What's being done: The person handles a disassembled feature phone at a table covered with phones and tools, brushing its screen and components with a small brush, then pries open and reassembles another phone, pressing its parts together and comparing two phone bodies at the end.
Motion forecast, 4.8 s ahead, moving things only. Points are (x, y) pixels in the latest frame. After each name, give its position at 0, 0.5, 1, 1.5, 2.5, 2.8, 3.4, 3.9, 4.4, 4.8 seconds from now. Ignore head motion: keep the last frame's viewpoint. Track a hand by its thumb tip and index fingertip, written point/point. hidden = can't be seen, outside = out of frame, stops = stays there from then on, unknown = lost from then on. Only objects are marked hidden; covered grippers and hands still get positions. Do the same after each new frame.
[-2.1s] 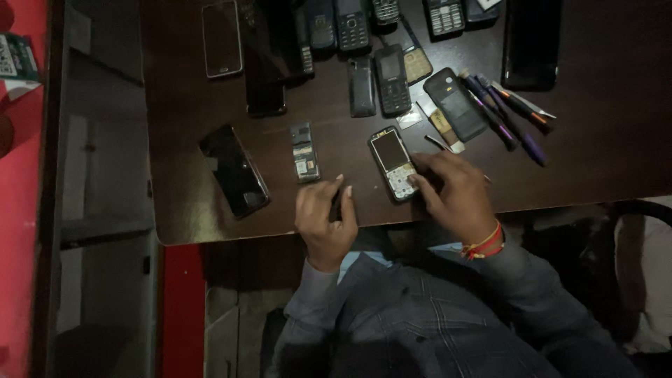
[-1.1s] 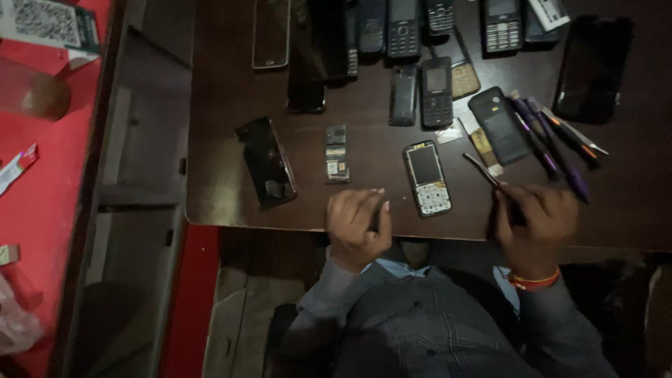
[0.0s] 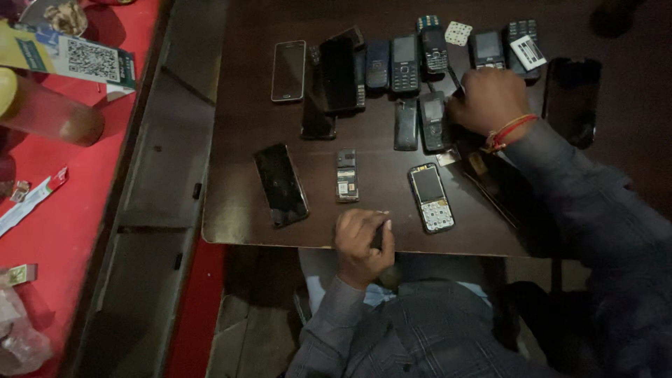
black phone front cover with yellowish keypad: (456, 84) (450, 84) (461, 105) (455, 204) (466, 294) (485, 299) (486, 296) (489, 300) (486, 314) (485, 337)
left hand: (386, 222)/(385, 215) (385, 226)/(383, 219) (383, 224)/(380, 220) (393, 237)/(383, 217) (455, 313)/(457, 271) (474, 316)/(475, 276) (472, 311)/(474, 274) (474, 316)/(478, 277) (466, 333)/(473, 296) (460, 358)/(474, 317)
right hand: (448, 102)/(470, 95) (438, 103)/(464, 89) (470, 108)/(486, 110) (467, 216)/(468, 208) (476, 371)/(494, 237) (515, 289)/(514, 247) (546, 263)/(532, 250) (510, 277)/(516, 250) (533, 296)/(510, 272) (528, 311)/(508, 292)

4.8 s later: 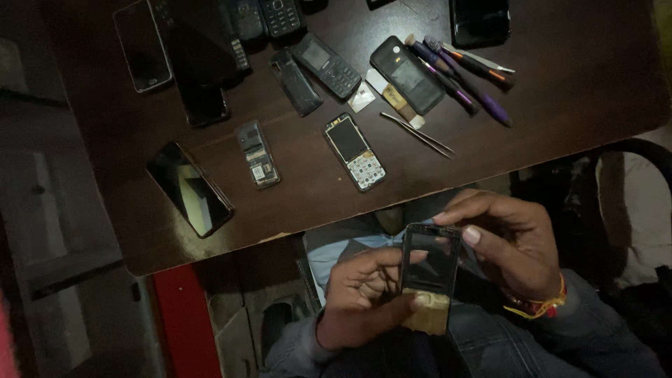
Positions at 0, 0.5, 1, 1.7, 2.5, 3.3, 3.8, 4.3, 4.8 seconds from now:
black phone front cover with yellowish keypad: (428, 279) (390, 246) (385, 203) (385, 170) (396, 190) stops
purple toothbrush: (478, 90) (478, 90) (478, 90) (482, 58) (452, 194) (449, 185) (442, 183) (440, 181) (465, 189)
left hand: (416, 301)/(420, 256) (384, 256)/(373, 219) (375, 217)/(371, 176) (376, 182)/(371, 153) (376, 207)/(384, 174) stops
right hand: (469, 234)/(447, 220) (470, 182)/(469, 165) (493, 113)/(491, 101) (480, 84)/(496, 84) (458, 225)/(460, 200) (464, 217)/(461, 195) (456, 215)/(454, 192) (453, 215)/(451, 190) (479, 221)/(478, 198)

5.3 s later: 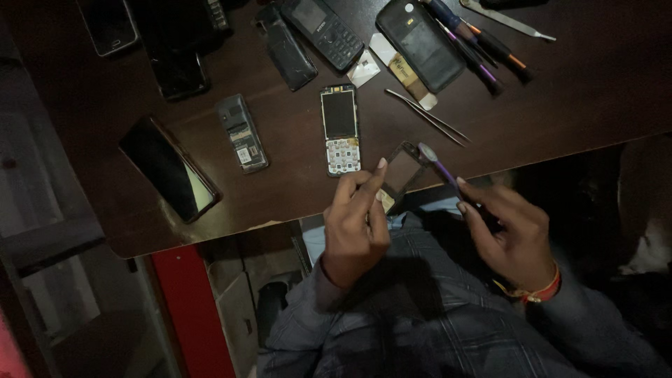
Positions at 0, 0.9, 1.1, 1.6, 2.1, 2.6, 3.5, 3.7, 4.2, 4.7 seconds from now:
purple toothbrush: (450, 176) (474, 181) (453, 181) (449, 175) (455, 176) (443, 155) (447, 157) (465, 171) (450, 175) (450, 182)
right hand: (464, 208)/(462, 182) (486, 216)/(487, 185) (468, 215)/(467, 184) (464, 208)/(461, 176) (472, 207)/(467, 175) (459, 195)/(447, 155) (461, 198)/(458, 164) (477, 202)/(478, 174) (462, 207)/(462, 179) (469, 213)/(466, 184)

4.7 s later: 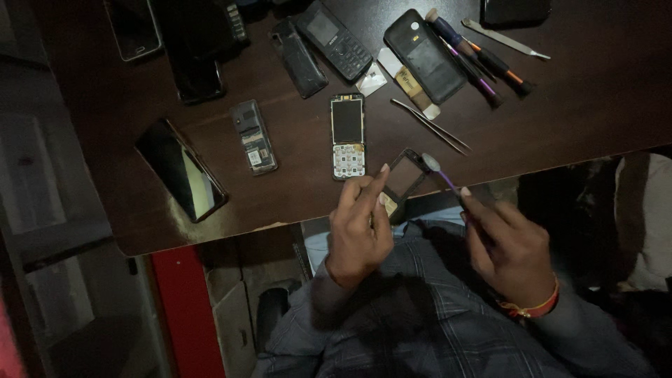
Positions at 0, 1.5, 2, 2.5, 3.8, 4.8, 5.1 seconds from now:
purple toothbrush: (453, 188) (460, 187) (457, 175) (453, 171) (441, 177) (411, 198) (403, 216)
left hand: (376, 200)/(384, 166) (377, 200)/(386, 165) (377, 199)/(386, 166) (374, 199)/(385, 166) (405, 225)/(365, 170) (399, 215)/(369, 182) (396, 217)/(370, 181)
right hand: (471, 219)/(468, 190) (473, 223)/(471, 185) (469, 208)/(468, 177) (466, 209)/(464, 173) (454, 204)/(452, 176) (433, 226)/(423, 197) (427, 242)/(415, 213)

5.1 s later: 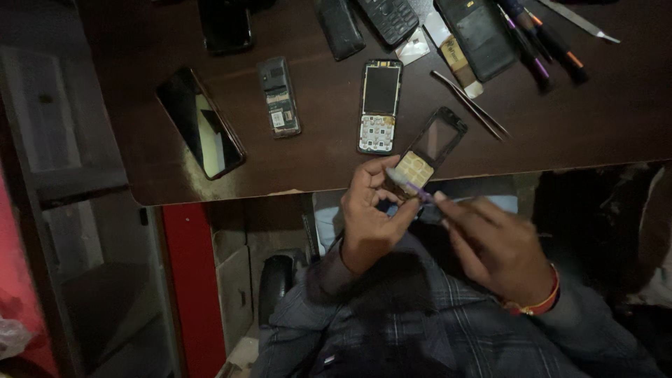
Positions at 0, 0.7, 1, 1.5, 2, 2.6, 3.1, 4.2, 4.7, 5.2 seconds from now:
black phone front cover with yellowish keypad: (428, 153) (431, 153) (425, 152) (424, 155) (423, 155) (422, 162) (433, 179) (383, 199) (333, 196) (340, 197)
purple toothbrush: (428, 196) (451, 209) (457, 197) (492, 170) (488, 168) (562, 0) stops
left hand: (418, 198)/(396, 157) (421, 198)/(397, 158) (420, 194)/(396, 156) (421, 191)/(395, 155) (420, 190)/(394, 154) (419, 201)/(392, 162) (407, 220)/(389, 173) (388, 204)/(368, 164) (357, 200)/(311, 162) (362, 201)/(318, 160)
right hand: (448, 227)/(440, 195) (476, 246)/(464, 212) (481, 231)/(474, 200) (499, 207)/(497, 172) (502, 200)/(503, 169) (579, 30)/(595, 5) (478, 184)/(482, 130) (401, 209)/(398, 183) (368, 158)/(359, 95) (377, 142)/(393, 48)

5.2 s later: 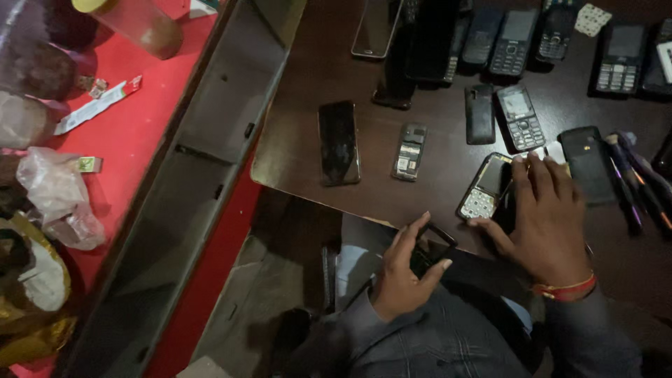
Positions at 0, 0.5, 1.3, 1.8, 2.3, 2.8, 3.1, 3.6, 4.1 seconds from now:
opened feature phone with exposed white keypad board: (485, 189) (486, 189) (508, 219) (535, 228) (535, 232) (523, 232) (517, 233) (509, 249) (500, 239)
black phone front cover with yellowish keypad: (429, 250) (433, 239) (498, 226) (540, 231) (543, 235) (530, 234) (523, 235) (514, 251) (504, 240)
left hand: (446, 261)/(426, 214) (449, 254)/(420, 202) (504, 243)/(493, 184) (542, 250)/(528, 188) (545, 253)/(528, 192) (537, 256)/(514, 197) (534, 255)/(522, 196) (513, 275)/(542, 218) (480, 240)/(487, 219)
right hand: (473, 221)/(518, 161) (471, 223)/(518, 153) (475, 248)/(589, 212) (535, 245)/(625, 238) (524, 249)/(645, 256) (498, 253)/(626, 255) (476, 258)/(608, 252) (533, 246)/(534, 221) (546, 250)/(545, 232)

